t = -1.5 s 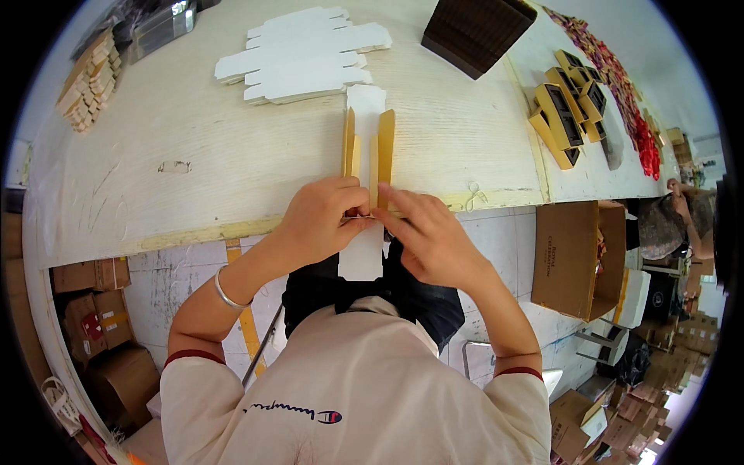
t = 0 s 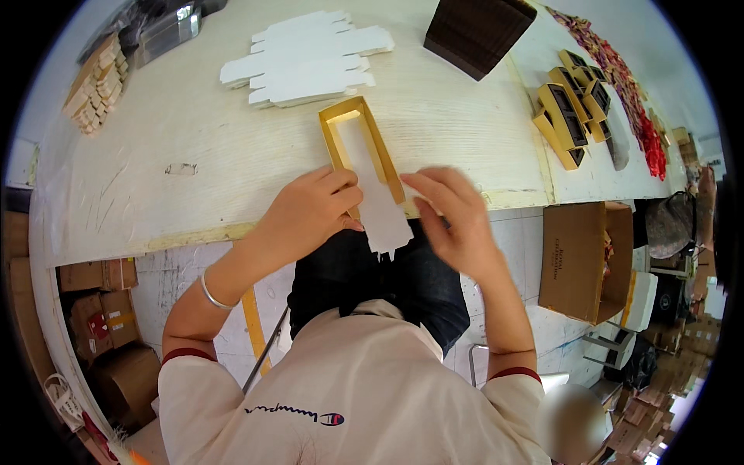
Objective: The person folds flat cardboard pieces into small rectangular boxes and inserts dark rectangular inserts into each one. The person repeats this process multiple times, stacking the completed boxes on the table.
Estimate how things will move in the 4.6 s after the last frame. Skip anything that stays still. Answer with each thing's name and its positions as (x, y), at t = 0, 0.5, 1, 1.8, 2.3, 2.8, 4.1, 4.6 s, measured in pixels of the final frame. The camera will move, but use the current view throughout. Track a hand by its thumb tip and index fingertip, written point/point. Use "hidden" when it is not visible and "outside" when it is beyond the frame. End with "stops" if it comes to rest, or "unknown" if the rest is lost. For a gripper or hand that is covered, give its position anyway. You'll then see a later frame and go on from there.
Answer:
gold and white cardboard box: (364, 160) (362, 158) (360, 158) (361, 157) (371, 166) (376, 169) (366, 188) (364, 185)
dark brown plastic insert: hidden hidden hidden hidden outside outside (374, 179) (370, 172)
left hand: (357, 231)/(353, 207) (369, 208)/(367, 185) (369, 204)/(361, 199) (358, 219)/(354, 203) (341, 199)/(350, 139) (344, 204)/(341, 137) (373, 225)/(380, 140) (365, 220)/(388, 143)
right hand: (414, 204)/(407, 181) (381, 200)/(385, 189) (390, 225)/(376, 200) (380, 211)/(377, 207) (516, 29)/(519, 6) (535, 8)/(531, 10) (408, 220)/(401, 198) (403, 214)/(387, 188)

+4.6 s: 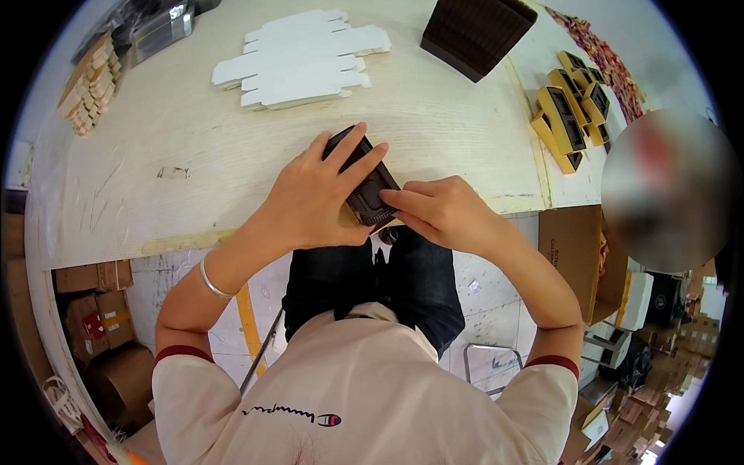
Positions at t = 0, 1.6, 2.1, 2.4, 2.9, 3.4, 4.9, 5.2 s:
gold and white cardboard box: (301, 57) (297, 57) (308, 55) (303, 66) (359, 169) (356, 172) (361, 183) (363, 201)
right hand: (398, 221)/(381, 195) (340, 107)/(336, 67) (360, 83)/(353, 71) (371, 91)/(363, 83) (393, 237)/(393, 224) (378, 236)/(374, 220) (370, 203)/(376, 188) (378, 240)/(375, 220)

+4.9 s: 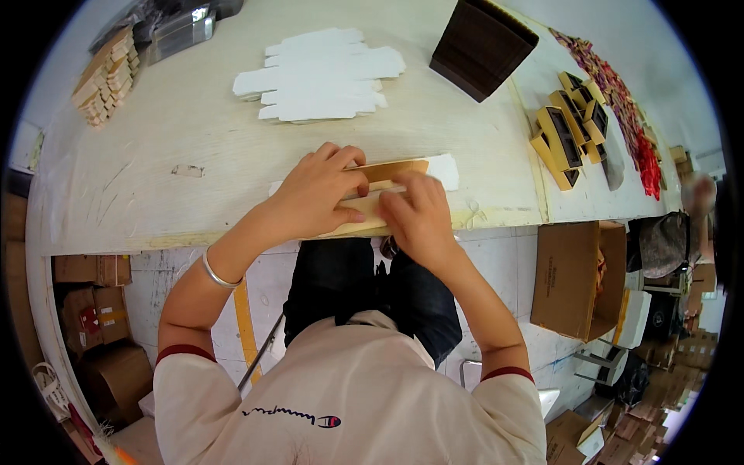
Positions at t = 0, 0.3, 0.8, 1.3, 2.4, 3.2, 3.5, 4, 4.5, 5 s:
gold and white cardboard box: (370, 192) (371, 209) (366, 188) (363, 183) (367, 178) (375, 182) (366, 179) (361, 179) (361, 178) (358, 171)
left hand: (357, 219)/(356, 196) (359, 242)/(356, 221) (363, 214)/(356, 202) (330, 233)/(341, 208) (365, 219)/(364, 196) (339, 221)/(349, 200) (353, 242)/(360, 217) (363, 237)/(356, 223) (367, 228)/(366, 222) (360, 212)/(357, 182)
right hand: (377, 212)/(383, 197) (383, 247)/(381, 228) (370, 235)/(360, 208) (371, 230)/(382, 221) (371, 226)/(377, 201) (419, 201)/(418, 190) (399, 239)/(392, 216) (383, 223)/(387, 212) (410, 249)/(386, 218) (376, 212)/(382, 179)

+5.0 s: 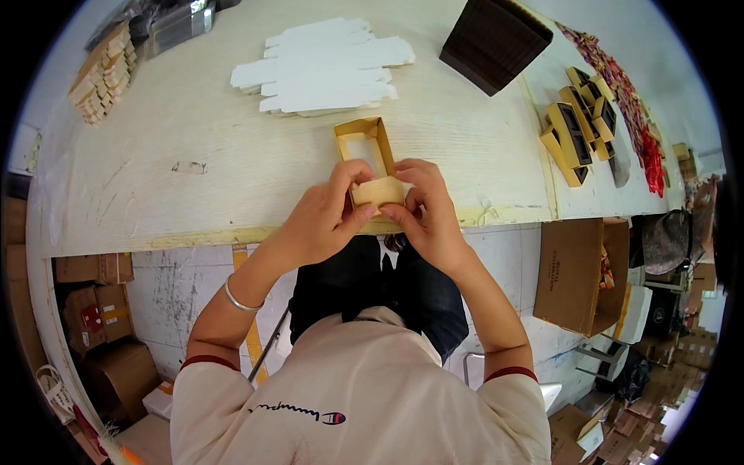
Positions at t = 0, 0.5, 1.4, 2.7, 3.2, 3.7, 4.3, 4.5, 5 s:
gold and white cardboard box: (369, 166) (371, 167) (368, 198) (362, 191) (379, 187) (377, 182) (373, 177) (370, 176) (361, 182)
dark brown plastic insert: hidden hidden hidden (435, 189) (380, 175) (381, 173) (376, 169) (373, 170) (364, 177)
left hand: (370, 209)/(367, 177) (372, 221)/(367, 211) (346, 224)/(360, 177) (347, 221)/(345, 156) (342, 206)/(364, 145) (378, 226)/(390, 150) (371, 227)/(396, 158) (366, 224)/(388, 161) (351, 226)/(377, 150)
right hand: (386, 208)/(393, 175) (381, 219)/(380, 207) (414, 225)/(412, 217) (477, 159)/(467, 157) (403, 205)/(405, 157) (406, 214)/(395, 193) (409, 212)/(383, 188) (405, 221)/(382, 195) (360, 235)/(380, 189)

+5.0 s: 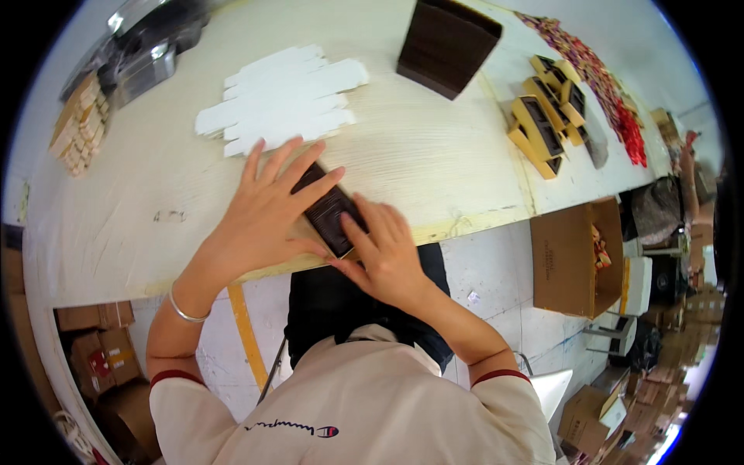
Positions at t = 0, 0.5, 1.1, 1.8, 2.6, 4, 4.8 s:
gold and white cardboard box: (327, 214) (343, 234) (580, 105) (582, 117) stops
dark brown plastic insert: (328, 209) (345, 227) (586, 104) (587, 113) stops
gold and white cardboard box: (282, 99) (282, 99) (283, 95) (344, 197) (348, 208) (361, 215) (365, 228)
left hand: (326, 255)/(340, 179) (344, 255)/(338, 184) (278, 153)/(276, 137) (342, 235)/(333, 223) (339, 257)/(330, 252) (333, 201)/(342, 198) (351, 250)/(345, 231)
right hand: (337, 262)/(349, 217) (352, 255)/(350, 210) (530, 114)/(539, 85) (372, 245)/(371, 225) (367, 255)/(366, 246) (380, 261)/(397, 252) (375, 246)/(373, 238)

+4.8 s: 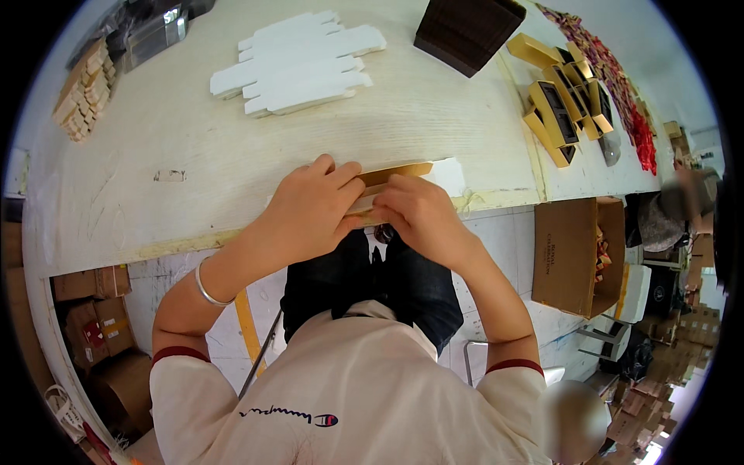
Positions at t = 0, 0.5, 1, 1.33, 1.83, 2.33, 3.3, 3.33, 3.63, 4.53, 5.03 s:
gold and white cardboard box: (372, 195) (370, 181) (365, 174) (366, 178) (364, 171) (366, 171) (353, 176) (353, 177) (348, 168) (339, 158) (345, 160)
left hand: (356, 217)/(351, 197) (364, 223)/(364, 183) (356, 234)/(364, 203) (359, 230)/(359, 215) (364, 225)/(360, 200) (358, 228)/(354, 211) (336, 232)/(329, 216) (338, 230)/(329, 215) (356, 217)/(348, 215) (347, 203)/(344, 187) (346, 206)/(341, 200)
right hand: (381, 215)/(381, 206) (374, 232)/(366, 206) (369, 229)/(376, 218) (382, 238)/(373, 213) (374, 231)/(373, 205) (369, 231)/(367, 212) (387, 228)/(382, 211) (384, 229)/(383, 211) (371, 221)/(370, 206) (366, 212)/(360, 186) (360, 208)/(356, 198)

